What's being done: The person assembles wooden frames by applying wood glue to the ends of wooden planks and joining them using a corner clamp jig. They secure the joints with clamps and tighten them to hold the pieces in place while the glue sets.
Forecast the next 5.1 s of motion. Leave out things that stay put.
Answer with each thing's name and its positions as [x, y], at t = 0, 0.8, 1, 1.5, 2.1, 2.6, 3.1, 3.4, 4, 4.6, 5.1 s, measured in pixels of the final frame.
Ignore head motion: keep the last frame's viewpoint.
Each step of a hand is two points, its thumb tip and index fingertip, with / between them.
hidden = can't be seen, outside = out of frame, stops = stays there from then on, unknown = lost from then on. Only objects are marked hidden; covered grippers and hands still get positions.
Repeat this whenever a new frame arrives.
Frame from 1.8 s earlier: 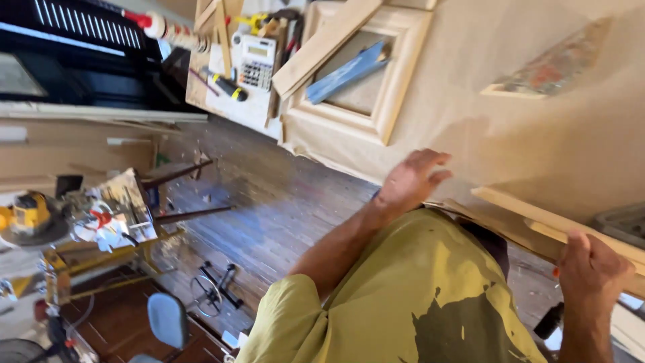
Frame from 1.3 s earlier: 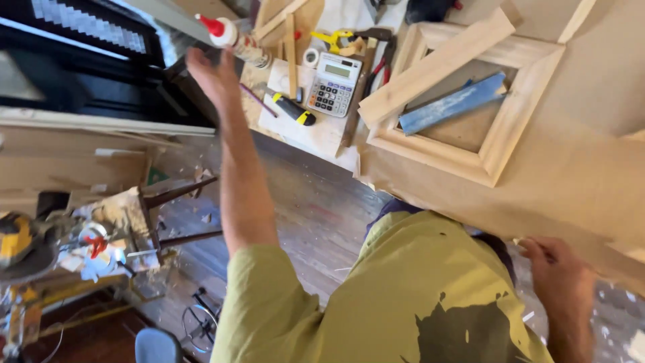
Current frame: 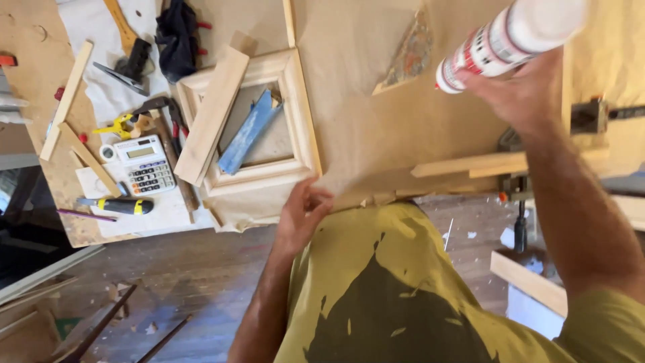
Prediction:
white glue bottle with red nozzle: [504, 45] [477, 4] [477, 8] [482, 6] [475, 21] [478, 25] [479, 47] [346, 100] [339, 91] stops
left hand: [330, 199]/[315, 171] [306, 217]/[299, 199] [303, 219]/[296, 201] [300, 217]/[293, 199] [302, 216]/[294, 199] [304, 218]/[297, 202] [301, 218]/[294, 201] [304, 220]/[296, 202] [306, 223]/[298, 207] [367, 203]/[359, 186] [415, 174]/[414, 154]
right hand: [464, 67]/[502, 27] [454, 8]/outside [453, 14]/outside [448, 11]/outside [439, 31]/[461, 10] [441, 35]/[464, 15] [468, 36]/[503, 6] [364, 84]/[341, 99] [414, 74]/[426, 35] [489, 87]/[469, 82] [565, 206]/[562, 188]

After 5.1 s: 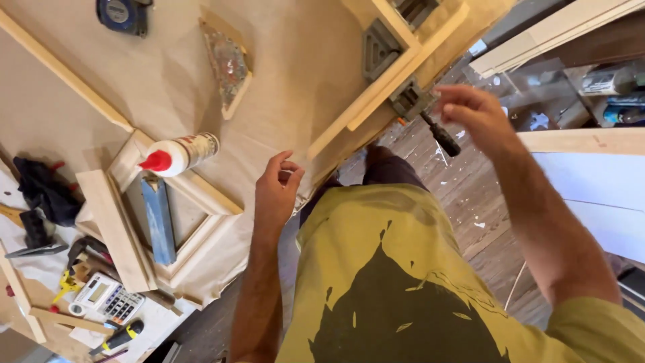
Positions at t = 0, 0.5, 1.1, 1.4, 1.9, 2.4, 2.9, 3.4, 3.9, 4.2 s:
left hand: [302, 173]/[291, 155] [367, 182]/[355, 167] [402, 184]/[385, 173] [406, 179]/[388, 168] [416, 166]/[398, 154] [431, 141]/[413, 130] [430, 132]/[418, 125] [431, 134]/[419, 125] [426, 148]/[412, 137] [421, 151]/[408, 140]
right hand: [449, 108]/[438, 91] [444, 50]/[423, 42] [479, 19]/[459, 28] [456, 31]/[426, 42] [454, 35]/[422, 39] [478, 66]/[452, 47] [466, 53]/[431, 40] [443, 78]/[420, 46] [442, 51]/[436, 16] [443, 51]/[444, 8]

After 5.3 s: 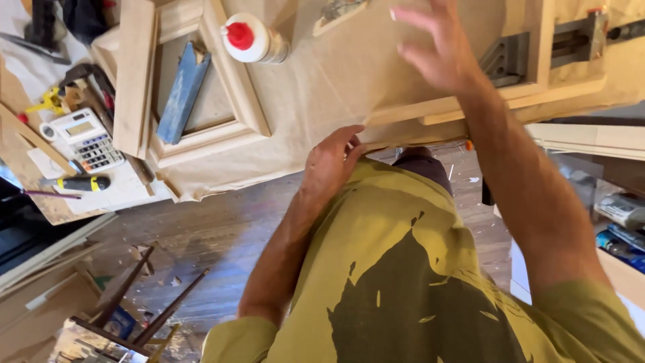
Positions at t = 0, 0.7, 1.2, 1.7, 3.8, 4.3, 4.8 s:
mitred wooden frame strip: [448, 104] [448, 104] [448, 104] [466, 106] [470, 100] [465, 105] [465, 104]
wooden spacer strip: [519, 101] [519, 101] [519, 101] [519, 101] hidden [473, 119] [473, 119]
metal corner clamp with black screw handles: [509, 66] [509, 66] [509, 66] [530, 115] [522, 126] [522, 126] [484, 124]
left hand: [366, 147]/[363, 128] [349, 133]/[347, 111] [390, 111]/[394, 95] [475, 107]/[456, 91] [502, 102]/[489, 86] [500, 102]/[491, 87] [501, 98]/[486, 81]

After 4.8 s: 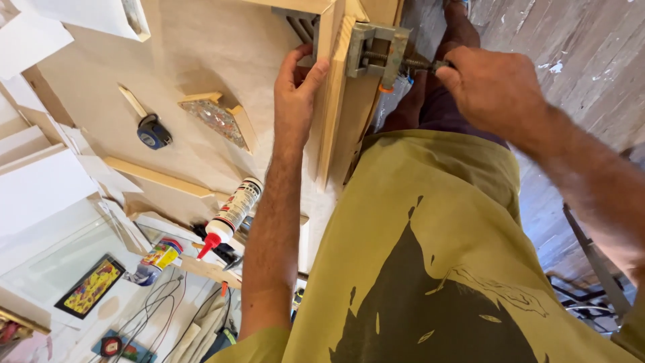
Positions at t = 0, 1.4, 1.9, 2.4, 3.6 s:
mitred wooden frame strip: [322, 91] [308, 93] [311, 96] [318, 65] outside
wooden spacer strip: [334, 99] hidden [358, 78] stops
left hand: [322, 61]/[316, 45] [320, 62]/[318, 48] [319, 60]/[316, 48] [323, 55]/[302, 45] [326, 52]/[277, 23]

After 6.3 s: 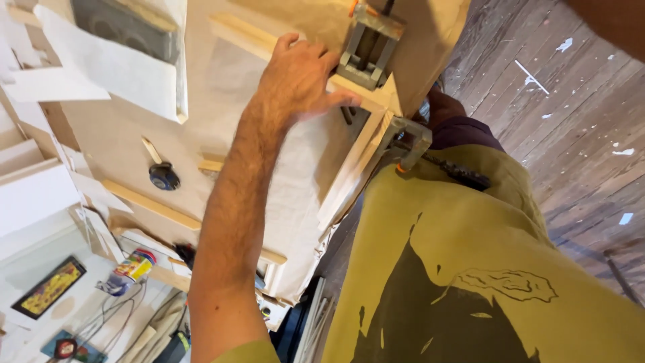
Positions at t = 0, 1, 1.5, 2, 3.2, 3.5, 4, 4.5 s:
mitred wooden frame strip: [348, 167] [348, 167] [348, 167] [348, 167] [359, 155] [359, 155] [359, 161] [366, 149]
left hand: [364, 100]/[338, 63] [364, 96]/[329, 69] [366, 96]/[326, 74] [363, 120]/[339, 80] [347, 157]/[347, 134] [347, 159]/[348, 136] [352, 162]/[352, 136] [356, 160]/[355, 135]
right hand: [425, 27]/[434, 18] [484, 17]/[491, 19] unknown

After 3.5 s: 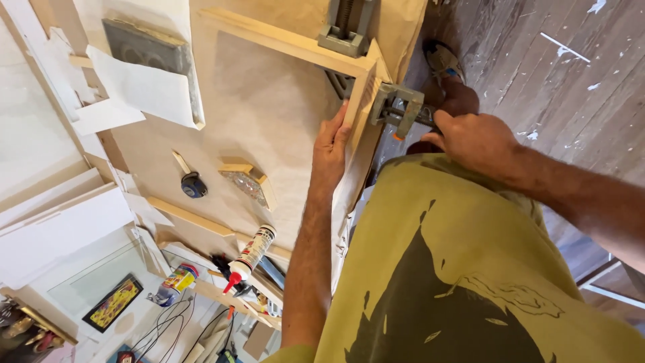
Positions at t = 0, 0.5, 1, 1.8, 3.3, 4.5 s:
mitred wooden frame strip: [353, 116] [354, 117] [357, 112] [353, 119] [344, 123] [336, 132]
left hand: [346, 126]/[343, 103] [347, 125]/[346, 101] [352, 123]/[350, 100] [351, 126]/[341, 100] [365, 90]/[337, 78] [356, 88]/[349, 81]
right hand: [426, 140]/[448, 129] [384, 103]/[414, 81] outside [426, 97]/[429, 96] [423, 130]/[440, 149] [413, 135]/[438, 145]

